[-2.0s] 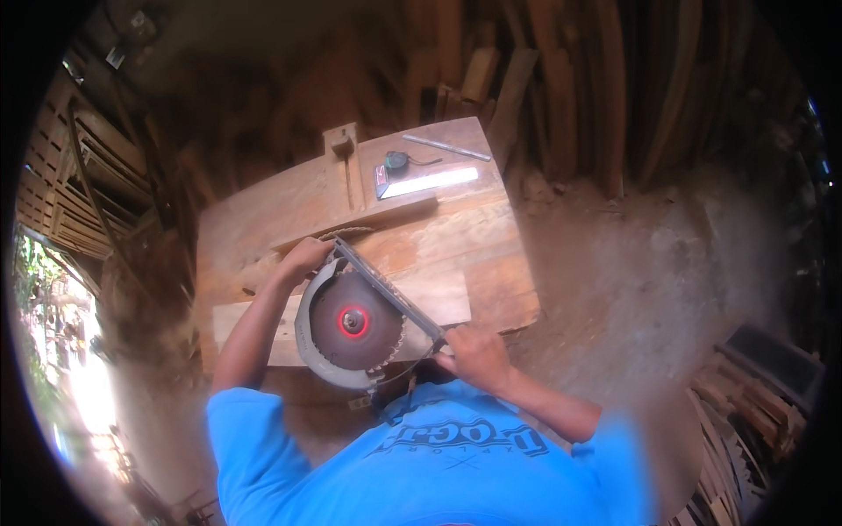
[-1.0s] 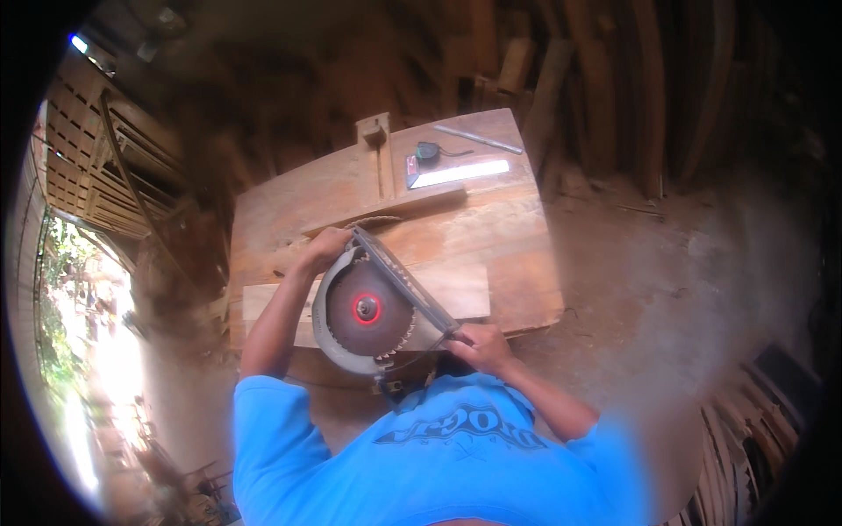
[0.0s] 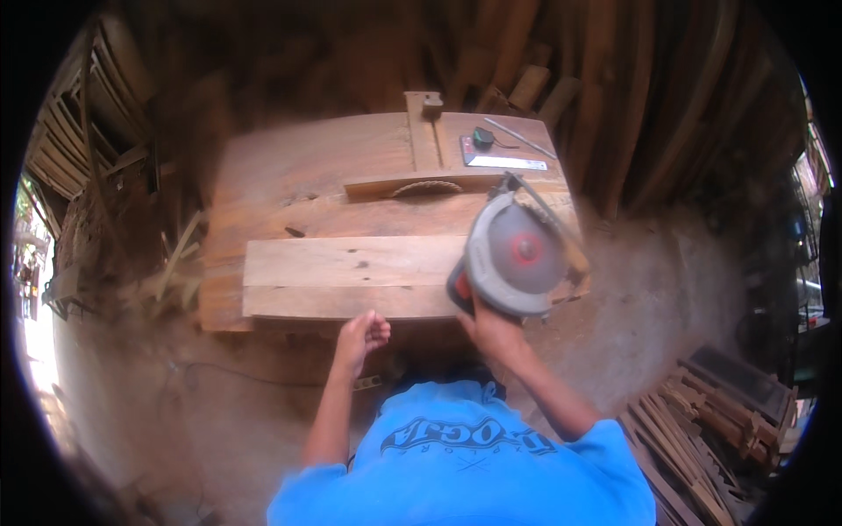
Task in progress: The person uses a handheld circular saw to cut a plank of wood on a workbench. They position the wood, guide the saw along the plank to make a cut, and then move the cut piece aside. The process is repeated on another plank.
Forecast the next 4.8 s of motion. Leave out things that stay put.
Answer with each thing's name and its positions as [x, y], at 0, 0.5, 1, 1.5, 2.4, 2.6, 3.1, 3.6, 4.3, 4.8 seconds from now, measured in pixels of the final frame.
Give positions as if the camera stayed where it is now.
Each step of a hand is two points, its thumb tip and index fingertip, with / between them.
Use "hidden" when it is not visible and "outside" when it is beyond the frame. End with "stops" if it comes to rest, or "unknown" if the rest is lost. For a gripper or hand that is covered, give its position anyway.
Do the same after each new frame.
red circular saw: [516, 256] [531, 250] [550, 265] [585, 384] [530, 432] [538, 429] [582, 368] [552, 373] [570, 379] [569, 369]
wide pale wooden plank: [382, 260] [382, 260] [382, 260] [382, 260] [379, 261] [401, 272] [433, 269] stops
pale wooden plank with knots: [382, 302] [382, 302] [382, 302] [382, 302] [382, 302] [382, 302] [382, 302] [382, 302] [416, 307] [426, 309]
left hand: [369, 312]/[380, 321] [359, 314]/[370, 320] [469, 307]/[473, 312] [380, 252]/[340, 249] [509, 287]/[513, 237] [532, 290]/[535, 240] [463, 260]/[453, 231] [273, 279]/[244, 280] [263, 289]/[248, 308] [275, 289]/[260, 299]
right hand: [461, 314]/[471, 277] [467, 297]/[487, 260] [512, 276]/[516, 265] [580, 366]/[576, 374] [524, 408]/[518, 425] [531, 403]/[526, 418] [584, 368]/[581, 371] [558, 361]/[557, 371] [571, 365]/[570, 375] [567, 356]/[565, 364]

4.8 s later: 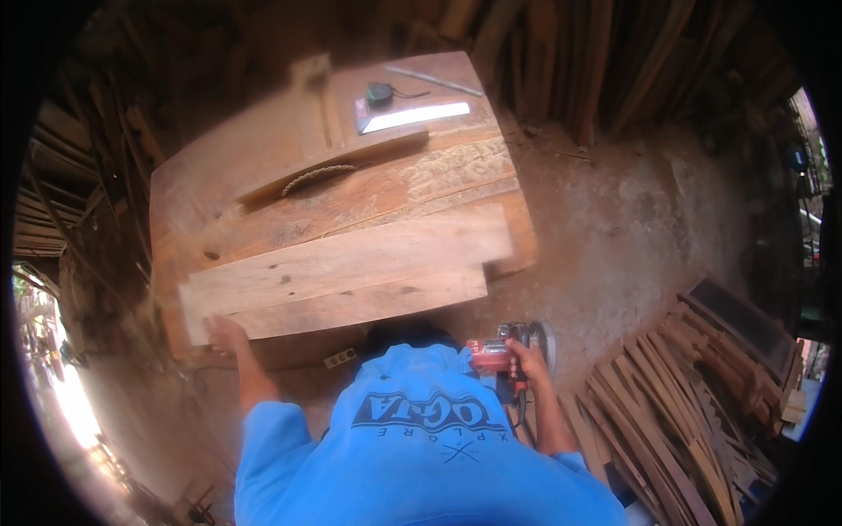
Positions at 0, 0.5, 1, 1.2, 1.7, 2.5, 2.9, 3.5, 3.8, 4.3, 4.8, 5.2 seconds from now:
left hand: [213, 313]/[208, 322] [215, 315]/[204, 320] [215, 315]/[206, 319] [215, 315]/[206, 320] [216, 314]/[207, 319] [478, 304]/[485, 265] [471, 308]/[487, 267] [468, 309]/[486, 269] [468, 309]/[486, 270] [442, 272]/[423, 223] [429, 293]/[424, 255] [412, 268]/[392, 228]
right hand: [509, 341]/[509, 348] [510, 338]/[510, 347] [508, 336]/[509, 344] [508, 336]/[509, 344] [507, 335]/[507, 342] [511, 344]/[511, 353] [509, 346]/[509, 357] [509, 346]/[508, 357] [510, 343]/[508, 357] [513, 345]/[510, 350] [522, 352]/[523, 349] [519, 380]/[522, 359]

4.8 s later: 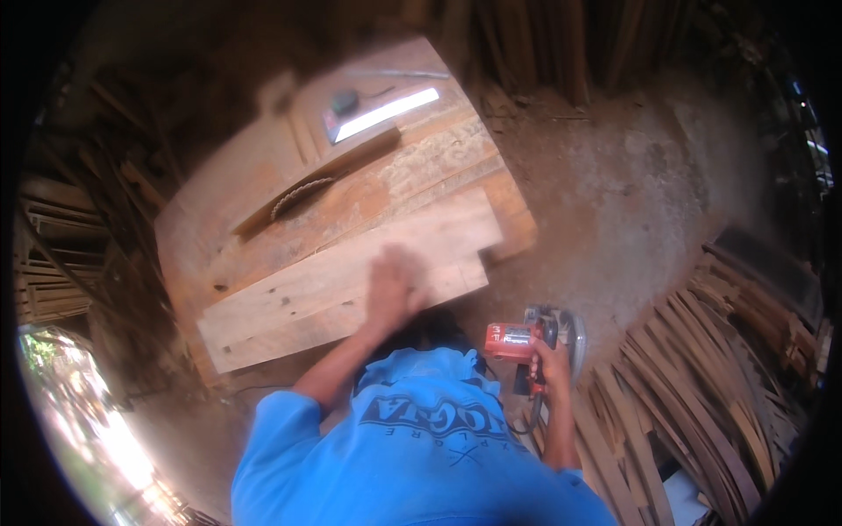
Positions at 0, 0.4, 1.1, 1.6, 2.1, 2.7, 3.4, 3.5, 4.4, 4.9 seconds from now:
red circular saw: [535, 343] [518, 349] [450, 336] [447, 334] [448, 335] [444, 332] [441, 333] [441, 330] stops
wide pale wooden plank: [351, 276] [347, 283] [339, 289] [340, 295] hidden hidden [342, 301] stops
left hand: [426, 292]/[414, 254] [404, 270]/[377, 233] [413, 284]/[389, 244] [425, 297]/[397, 250] unknown
right hand: [532, 340]/[535, 336] [517, 379]/[523, 353] [454, 363]/[463, 358] [451, 364]/[461, 355] [451, 364]/[462, 368] [447, 362]/[459, 367] [443, 362]/[457, 367] [443, 361]/[457, 365] stops

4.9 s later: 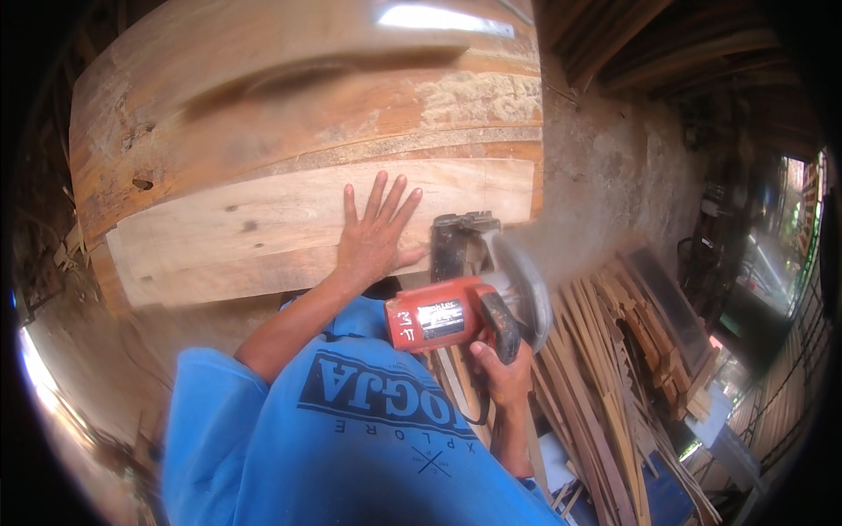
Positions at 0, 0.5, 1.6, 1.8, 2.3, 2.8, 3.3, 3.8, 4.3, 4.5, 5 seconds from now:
red circular saw: [470, 302] [469, 300] [469, 292] [469, 290] [469, 282] [470, 279] [470, 273] [469, 268] [470, 265] stops
right hand: [471, 340]/[480, 341] [471, 338]/[481, 339] [471, 335]/[480, 331] [471, 333]/[480, 329] [472, 327]/[481, 324] [472, 326]/[481, 321] [472, 322]/[482, 317] [473, 317]/[483, 312] [473, 315]/[483, 309] stops

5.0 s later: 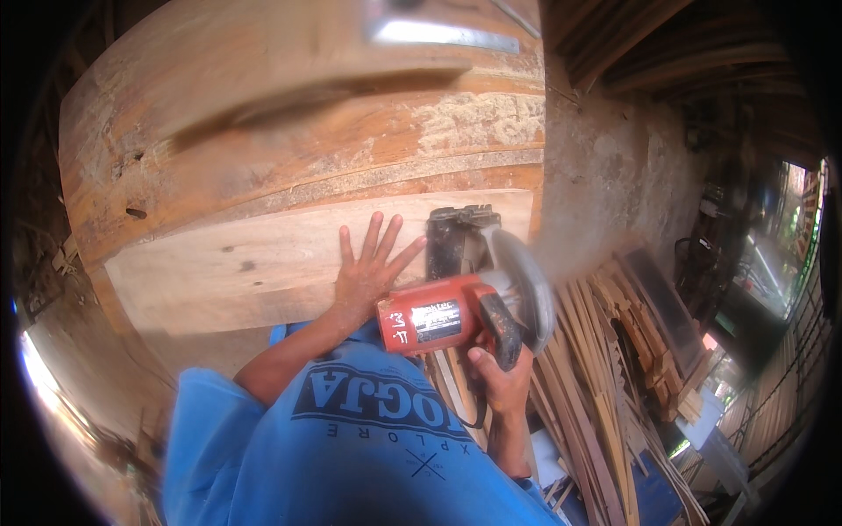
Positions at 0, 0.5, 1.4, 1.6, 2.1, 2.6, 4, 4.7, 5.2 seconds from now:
red circular saw: [466, 299] [467, 294] [468, 284] [469, 282] [469, 276] [470, 271] [473, 253] [473, 244] [474, 236]
right hand: [469, 349]/[478, 341] [469, 346]/[478, 338] [472, 339]/[480, 329] [472, 335]/[481, 326] [473, 332]/[483, 324] [475, 327]/[485, 319] [479, 312]/[488, 302] [481, 303]/[489, 295] [483, 297]/[491, 288]

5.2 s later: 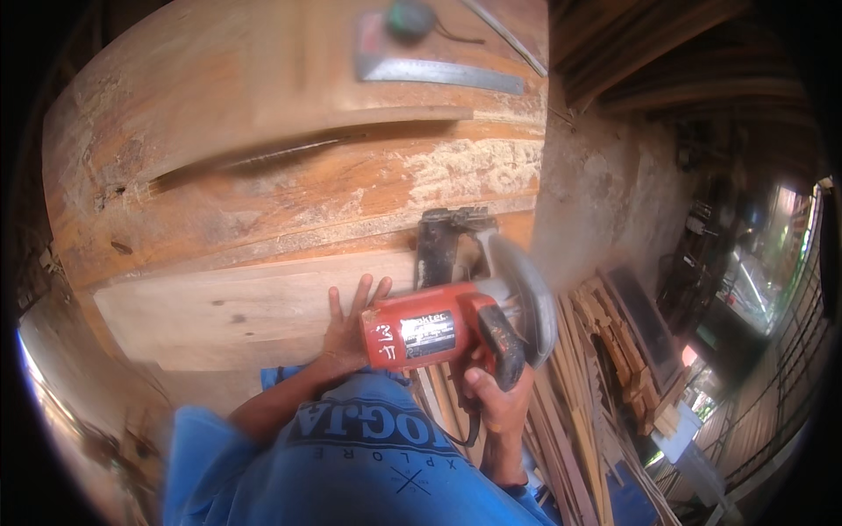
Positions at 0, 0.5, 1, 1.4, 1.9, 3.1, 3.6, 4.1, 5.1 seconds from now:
red circular saw: [460, 308] [462, 302] [463, 295] [465, 286] [464, 290] [462, 393] [457, 383] [447, 384] [441, 373]
wide pale wooden plank: [300, 306] [299, 306] [320, 295] stops
pale wooden plank with knots: [284, 352] [284, 352] [284, 352] [284, 352] [284, 352] [284, 352] [320, 340] [330, 346] [321, 340]
left hand: [399, 348]/[397, 295] [401, 355]/[398, 295] [400, 343]/[397, 293] [399, 342]/[398, 297] [403, 330]/[400, 291] [454, 324]/[478, 299] [449, 313]/[463, 295] [460, 313]/[466, 304] [410, 321]/[437, 304]
right hand: [465, 371]/[474, 356] [468, 365]/[476, 328] [471, 358]/[480, 321] [474, 343]/[484, 306] [475, 318]/[474, 295] [471, 394]/[467, 397] [464, 383]/[461, 386] [456, 383]/[451, 386] [444, 372]/[440, 374]

